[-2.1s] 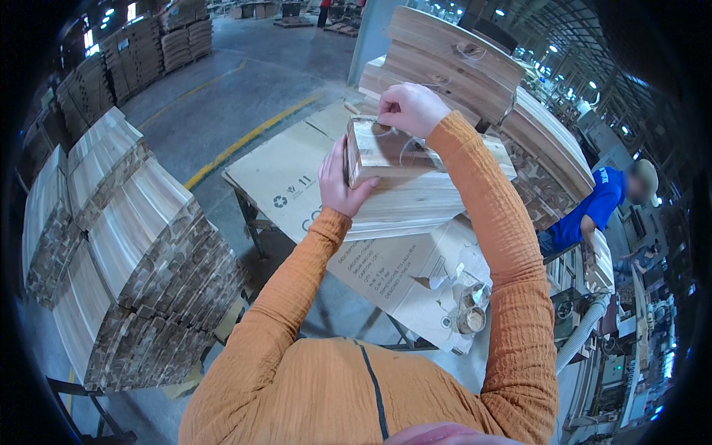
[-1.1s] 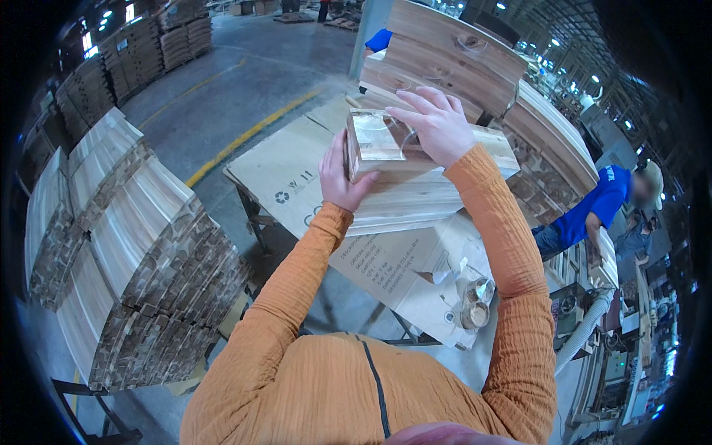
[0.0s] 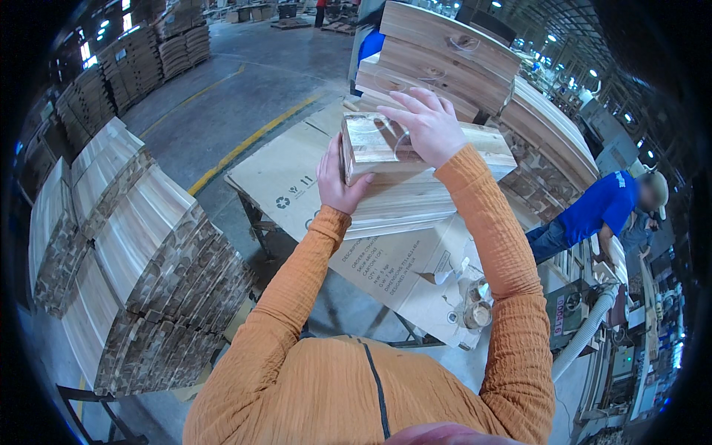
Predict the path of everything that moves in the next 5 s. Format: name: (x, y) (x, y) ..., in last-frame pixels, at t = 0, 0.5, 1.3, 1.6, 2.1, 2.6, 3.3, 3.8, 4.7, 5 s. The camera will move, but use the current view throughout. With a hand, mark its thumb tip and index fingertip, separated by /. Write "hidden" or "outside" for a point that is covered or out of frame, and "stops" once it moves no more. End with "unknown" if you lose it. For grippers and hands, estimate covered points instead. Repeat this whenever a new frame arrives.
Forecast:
bundle of wooden panels: (414, 181) (412, 182) (412, 173) (414, 173) (422, 180) (422, 183) (408, 174) (407, 168) stops
small white glue bottle: (442, 277) (442, 277) (442, 277) (442, 277) (447, 283) (475, 262) (417, 89) (419, 94) stops
left hand: (377, 175)/(339, 134) (372, 168)/(337, 130) (353, 159)/(331, 128) (351, 168)/(331, 134) (356, 189)/(328, 152) (358, 185)/(333, 147) (362, 153)/(336, 122) (355, 147)/(333, 120) stops
right hand: (406, 132)/(384, 112) (444, 124)/(436, 115) (467, 273)/(462, 276) (440, 277)/(453, 273) (431, 280)/(442, 277) (461, 259)/(464, 260) (412, 90)/(413, 94) stops

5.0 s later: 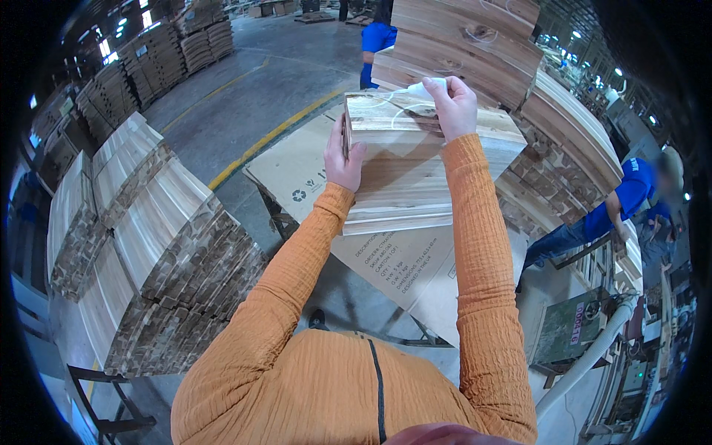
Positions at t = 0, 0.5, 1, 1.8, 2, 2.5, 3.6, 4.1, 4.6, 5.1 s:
small white glue bottle: (427, 89) (429, 89) (434, 90) (435, 91) (438, 90) (421, 88) (424, 90) (431, 90) (449, 76) (491, 265)
right hand: (426, 80)/(429, 88) (429, 79)/(433, 88) (433, 77)/(437, 90) (436, 78)/(440, 91) (436, 77)/(440, 90) (421, 79)/(425, 89) (423, 79)/(426, 88) (430, 77)/(436, 91) (465, 70)/(460, 73) (500, 265)/(493, 265)

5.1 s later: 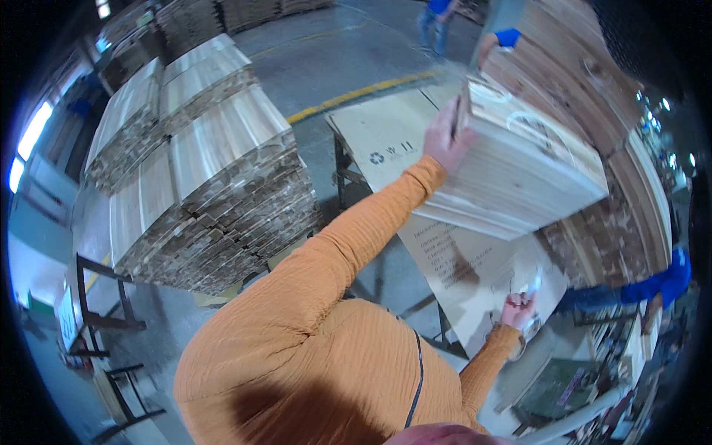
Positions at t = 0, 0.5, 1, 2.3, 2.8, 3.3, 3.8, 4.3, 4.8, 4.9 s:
bundle of wooden panels: (514, 167) (514, 171) (528, 207) (490, 250) (487, 250) (382, 140) (235, 90) (206, 85) (191, 75) (187, 66)
small white glue bottle: (532, 286) (496, 292) (498, 295) hidden hidden hidden hidden hidden hidden hidden
left hand: (472, 129)/(450, 94) (458, 131)/(445, 98) (456, 194)/(442, 136) (413, 170)/(412, 193) (415, 175)/(422, 182) (276, 102)/(273, 101) (164, 126)/(159, 134) (158, 128)/(152, 152) (157, 113)/(150, 141) (157, 118)/(150, 139)
right hand: (537, 288)/(532, 286) (495, 296)/(498, 295) (542, 274)/(541, 269) (528, 313)/(523, 289) (526, 320)/(521, 298) (471, 228)/(462, 215) (337, 114)/(331, 115) (274, 74)/(271, 79) (221, 58)/(218, 42) (207, 83)/(200, 64)

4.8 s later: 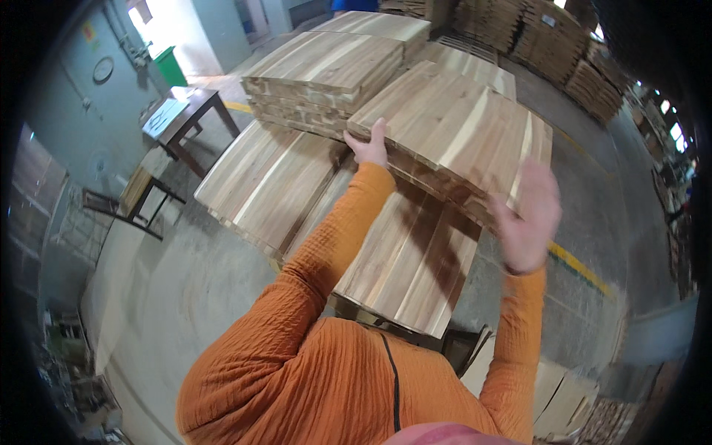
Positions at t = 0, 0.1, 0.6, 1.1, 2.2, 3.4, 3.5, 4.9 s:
bundle of wooden panels: (454, 133) (457, 134) (463, 95) (467, 74) (466, 60) (475, 58) (475, 58) hidden
left hand: (375, 121)/(344, 131) (371, 125)/(347, 129) (372, 196)/(356, 174) (369, 200)/(354, 177) (364, 207)/(351, 182) (369, 202)/(354, 179) (370, 201)/(355, 177) (386, 253)/(382, 228)
right hand: (502, 194)/(526, 161) (454, 187)/(476, 148) (469, 136)/(483, 113) (475, 103)/(484, 85) (473, 68)/(479, 59) (435, 90)/(437, 80) (431, 99)/(432, 91) outside

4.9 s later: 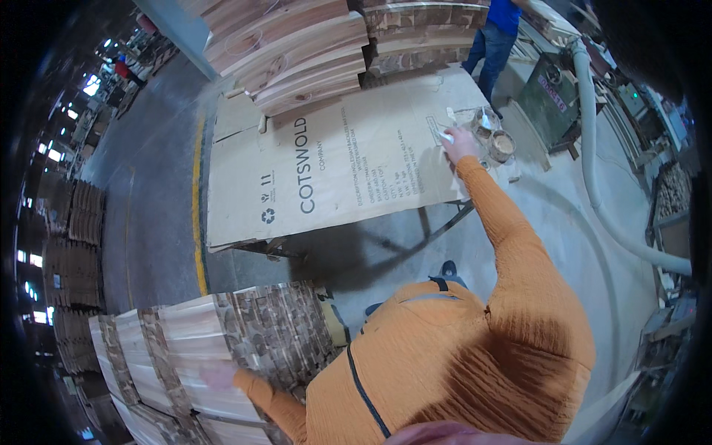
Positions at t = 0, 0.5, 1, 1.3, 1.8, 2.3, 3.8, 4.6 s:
small white glue bottle: (447, 138) (478, 169) (505, 200) (505, 218) (486, 216) (501, 235) (456, 242) (465, 224)
small scraper knife: (452, 116) (452, 116) (452, 116) (452, 116) (452, 116) (452, 116) hidden (479, 172)
left hand: (202, 355)/(195, 365) (462, 233)/(458, 217) (488, 200)/(493, 174) (475, 185)/(479, 170) (476, 201)/(491, 183) (477, 205)/(486, 185) (456, 226)/(460, 227) (462, 200)/(468, 207)
right hand: (442, 137)/(446, 135) (437, 144)/(439, 142) (506, 191)/(501, 192) (502, 196)/(497, 201) (485, 192)/(480, 193) (495, 213)/(492, 217) (450, 122)/(447, 116) (485, 183)/(485, 177)

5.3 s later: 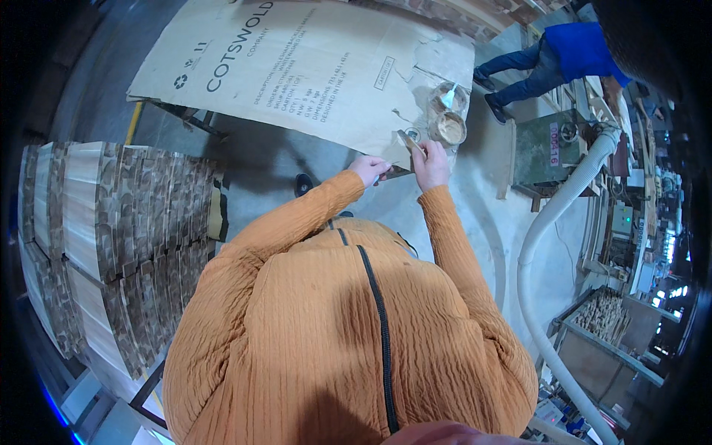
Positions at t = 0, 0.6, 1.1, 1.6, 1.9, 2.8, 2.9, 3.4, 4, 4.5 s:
small white glue bottle: (376, 178) (418, 200) (425, 198) (428, 198) hidden hidden hidden hidden hidden hidden
small scraper knife: (409, 144) (449, 181) (443, 176) (445, 178) (444, 176) (442, 174) (442, 174) (439, 173) (444, 176) (437, 168)
left hand: (390, 161)/(391, 172) (431, 180)/(435, 185) (433, 172)/(437, 180) (436, 171)/(439, 181) (436, 170)/(438, 181) (436, 170)/(436, 182) (436, 169)/(436, 182) (434, 169)/(428, 182) stops
right hand: (416, 149)/(422, 147) (443, 194)/(454, 178) (443, 193)/(447, 175) (445, 194)/(449, 177) (444, 191)/(447, 176) (444, 189)/(447, 174) (444, 190)/(447, 174) (439, 190)/(442, 174) (440, 193)/(447, 178) (437, 184)/(441, 168)

